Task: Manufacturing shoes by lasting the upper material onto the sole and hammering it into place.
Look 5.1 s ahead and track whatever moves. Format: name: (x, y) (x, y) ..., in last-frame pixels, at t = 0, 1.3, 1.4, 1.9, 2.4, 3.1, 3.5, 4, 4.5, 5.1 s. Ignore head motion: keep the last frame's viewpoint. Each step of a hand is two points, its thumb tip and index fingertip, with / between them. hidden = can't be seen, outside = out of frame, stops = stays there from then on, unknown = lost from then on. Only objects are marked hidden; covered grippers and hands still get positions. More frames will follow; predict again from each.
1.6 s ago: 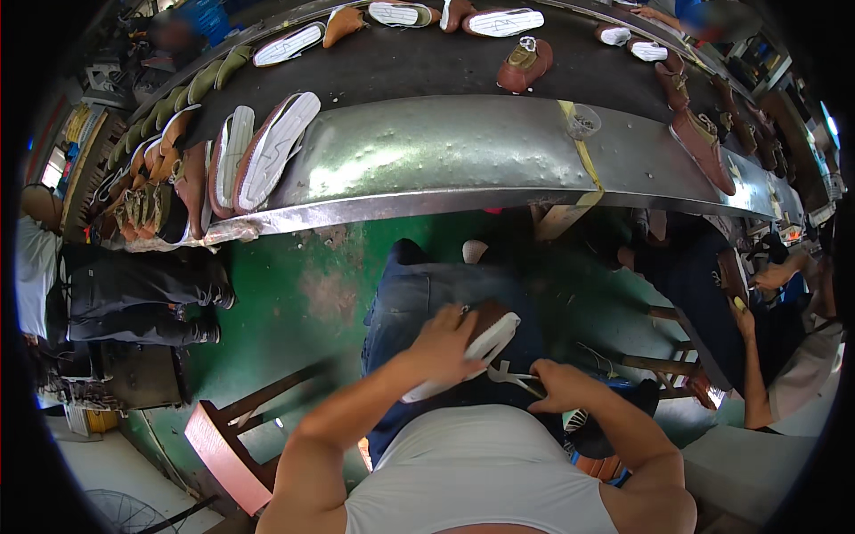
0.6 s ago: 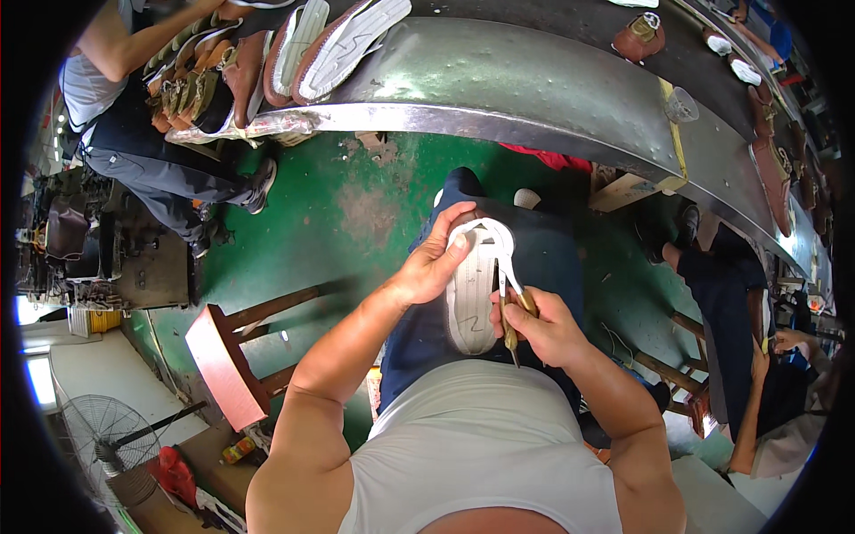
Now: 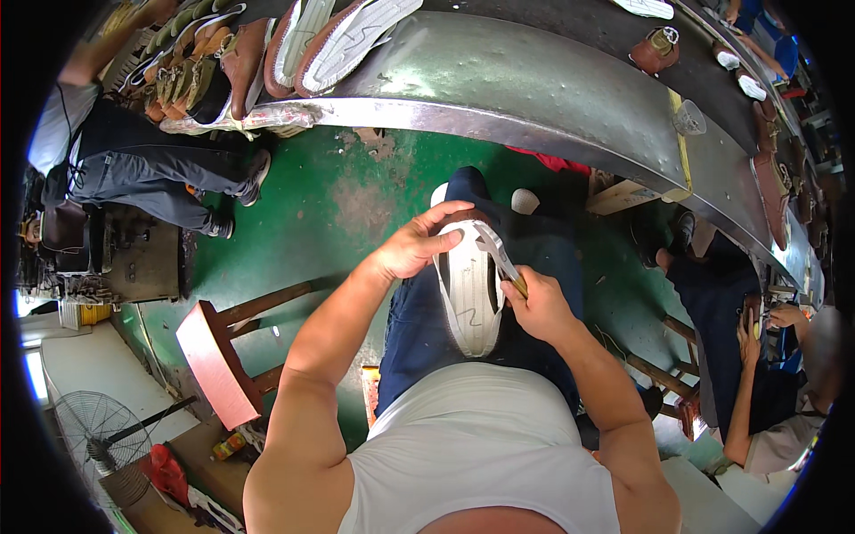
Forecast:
metal lasting pliers: (505, 264) (547, 300) (562, 293) (549, 310) (549, 289) (562, 268) (592, 300) (563, 306) (542, 288) (564, 288)
dark brown shoe with white insole: (472, 283) (514, 291) (515, 291) (530, 294) (522, 281) (526, 279) (535, 265) (519, 281) (516, 283) (522, 280)
left hand: (464, 233)/(471, 204) (487, 307)/(511, 259) (492, 306)/(516, 264) (512, 313)/(516, 270) (498, 264)/(498, 254) (509, 315)/(502, 268) (530, 271)/(529, 211) (511, 245)/(520, 251) (512, 247)/(518, 248) (540, 250)/(530, 243)
right hand: (503, 287)/(508, 280) (528, 316)/(540, 301) (545, 318)/(556, 311) (561, 324)/(565, 311) (551, 315)/(559, 300) (561, 284)/(564, 292) (577, 320)/(574, 309) (568, 327)/(570, 299) (539, 309)/(548, 310) (576, 312)/(559, 312)

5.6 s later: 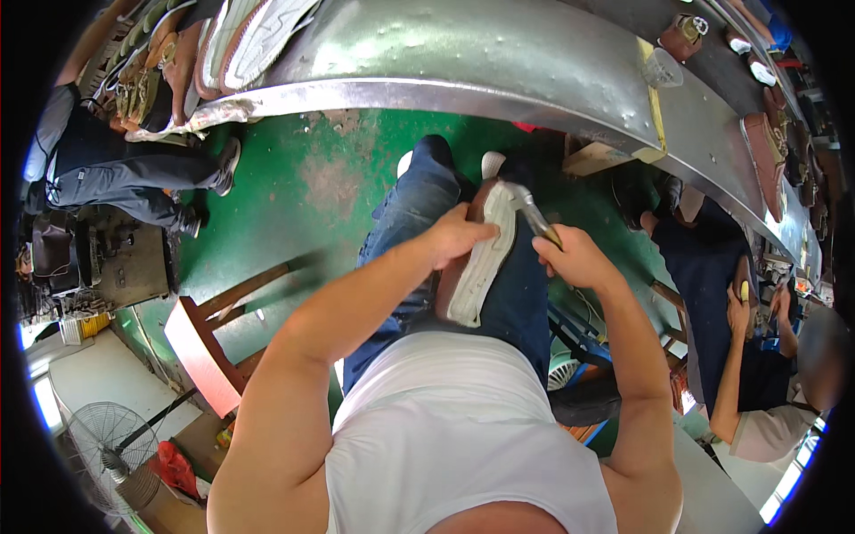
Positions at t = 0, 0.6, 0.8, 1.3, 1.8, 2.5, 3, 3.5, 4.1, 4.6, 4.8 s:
metal lasting pliers: (540, 223) (503, 279) (514, 296) (517, 313) (518, 230) (547, 285) (497, 293) stops
dark brown shoe with white insole: (477, 254) (475, 250) (478, 259) (490, 255) (482, 248) (488, 234) (479, 149) (503, 138) outside stops
left hand: (497, 225)/(485, 212) (493, 225)/(483, 213) (490, 250)/(479, 216) (476, 277)/(461, 224) (475, 282)/(456, 226) (485, 209)/(485, 198) (432, 130)/(502, 129) (451, 115)/(524, 116) outside outside outside
right hand: (538, 245)/(545, 258) (514, 301)/(518, 286) (522, 318)/(527, 311) (524, 335)/(527, 338) (527, 245)/(528, 264) (540, 297)/(537, 310) (523, 302)/(542, 266) (486, 240)/(559, 142) outside (537, 9)/(533, 2) (557, 16)/(552, 9)

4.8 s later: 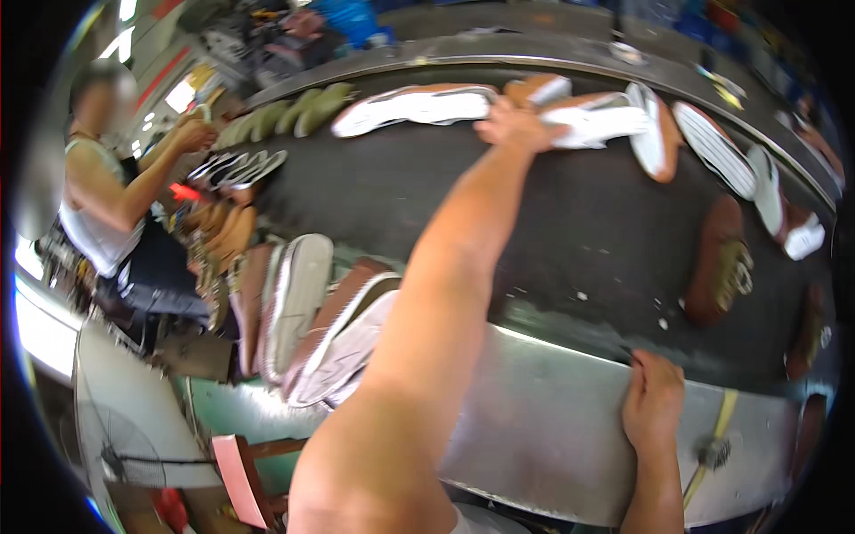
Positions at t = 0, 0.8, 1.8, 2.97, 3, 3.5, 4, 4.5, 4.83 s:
metal lasting pliers: outside outside outside outside outside outside (543, 507) (540, 528) outside
tan shoe with white insole: (590, 121) (449, 484) outside outside outside outside outside outside outside
tan shoe with white insole: (536, 93) (404, 360) (382, 483) stops
left hand: (557, 129)/(511, 104) (469, 413)/(434, 362) outside/(490, 512) (487, 533)/(497, 512) outside/(496, 515) outside outside/(477, 517) (468, 532)/(485, 526) outside/(486, 522)
right hand: (635, 368)/(633, 356) (562, 476)/(568, 471) outside outside outside outside outside/(525, 531) outside outside

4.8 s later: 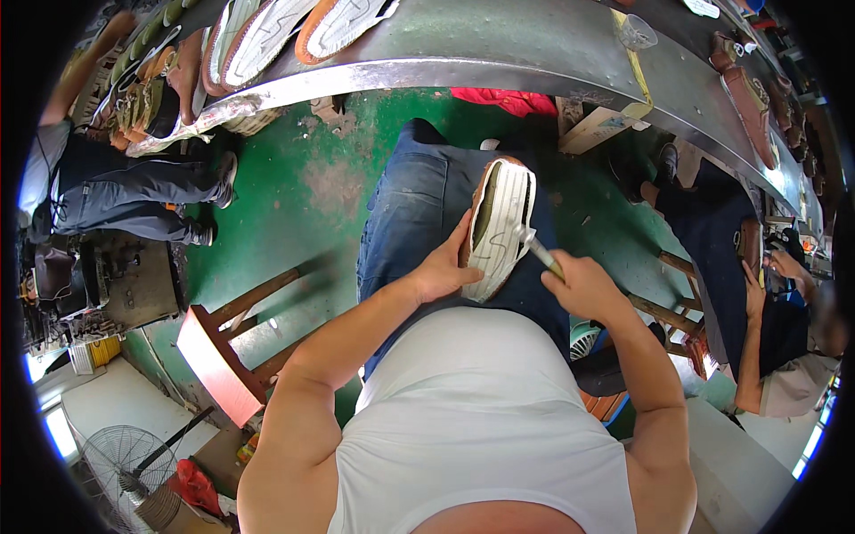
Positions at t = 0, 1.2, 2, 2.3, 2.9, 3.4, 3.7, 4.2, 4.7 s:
metal lasting pliers: (541, 252) (527, 244) (559, 241) (565, 246) (528, 239) (517, 227) (520, 226) (516, 242) (555, 211)
tan shoe with white insole: (497, 230) (503, 220) (497, 207) (490, 201) (499, 227) (489, 224) (492, 220) (493, 223) (493, 227)
left hand: (482, 274)/(472, 214) (489, 237)/(491, 205) (471, 263)/(460, 196) (524, 154)/(500, 143) (482, 223)/(477, 227) (472, 196)/(494, 201) (487, 191)/(494, 186) (493, 194)/(493, 191) (505, 199)/(499, 191)
right hand: (546, 278)/(551, 268) (537, 265)/(541, 256) (546, 265)/(541, 256) (551, 274)/(547, 261) (539, 274)/(534, 262) (518, 249)/(528, 250) (511, 248)/(514, 258) (506, 254)/(506, 260) (553, 224)/(550, 242)

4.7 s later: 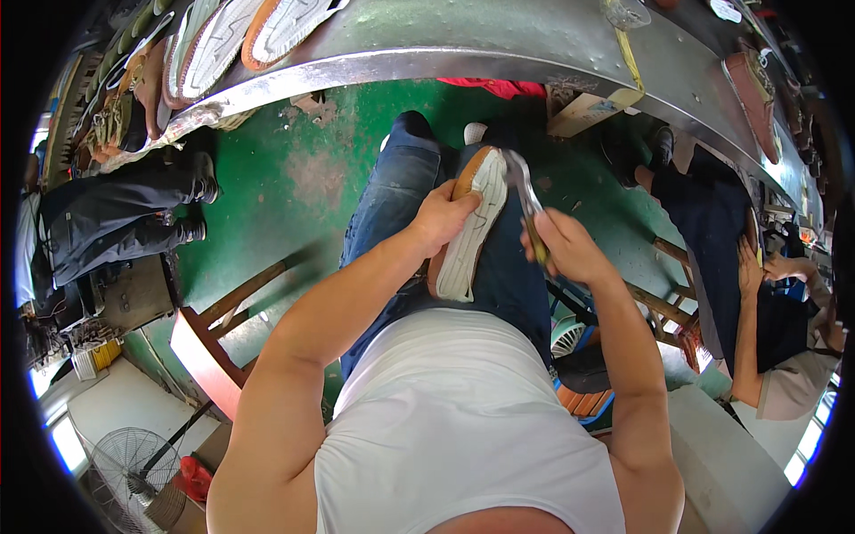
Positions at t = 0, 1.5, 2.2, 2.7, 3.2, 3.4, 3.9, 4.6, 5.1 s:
metal lasting pliers: (530, 210) (489, 267) (503, 273) (506, 289) (531, 260) (502, 292) stops
tan shoe with white insole: (468, 224) (467, 221) (476, 229) (471, 223) (453, 204) (467, 115) (460, 94) (507, 97) (467, 74)
left hand: (479, 196)/(474, 186) (474, 225)/(462, 197) (477, 244)/(466, 201) (464, 263)/(444, 215) (425, 233)/(442, 191) (411, 125)/(470, 125) (396, 80)/(493, 86) (527, 20)/(540, 49) (457, 86)/(440, 62)
right hand: (529, 223)/(527, 241) (510, 290)/(513, 278) (521, 289)/(519, 277) (520, 305)/(528, 299) (528, 273)/(534, 281) (509, 303)/(526, 279) (497, 214)/(528, 159) (479, 173)/(547, 73) (452, 173)/(521, 109)

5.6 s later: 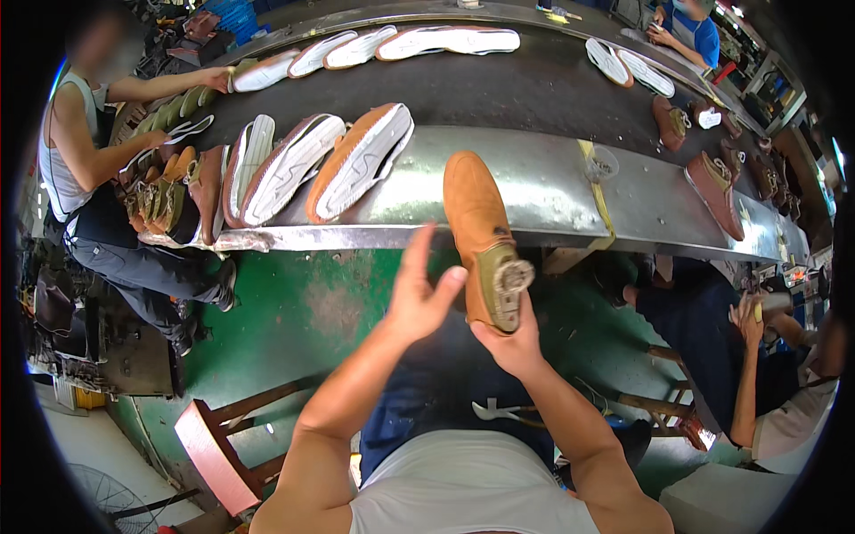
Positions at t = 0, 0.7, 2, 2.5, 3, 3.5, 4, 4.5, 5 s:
metal lasting pliers: (509, 414) (509, 414) (509, 414) (528, 415) (495, 368) (505, 362) (498, 354) (496, 343) (507, 432)
tan shoe with white insole: (484, 240) (524, 98) (524, 98) (524, 98) (524, 98) (524, 98) (524, 98) (524, 98) hidden
tan shoe with white insole: (361, 163) (410, 267) (442, 336) (447, 373) (453, 372) (457, 368) (464, 368) (461, 359) (488, 374)
left hand: (452, 270)/(423, 224) (386, 319)/(367, 274) (440, 320)/(428, 279) (441, 335)/(442, 305) (450, 331)/(455, 303) (456, 328)/(460, 299) (469, 325)/(472, 298) (455, 310)/(460, 290) (484, 403)/(489, 346)
right hand: (474, 321)/(506, 270) (509, 376)/(518, 358) (537, 215)/(544, 199) (534, 439)/(530, 413) (493, 391)/(488, 388) (507, 384)/(500, 379) (502, 367)/(491, 368) (497, 365)/(503, 357) (503, 356)/(476, 369)

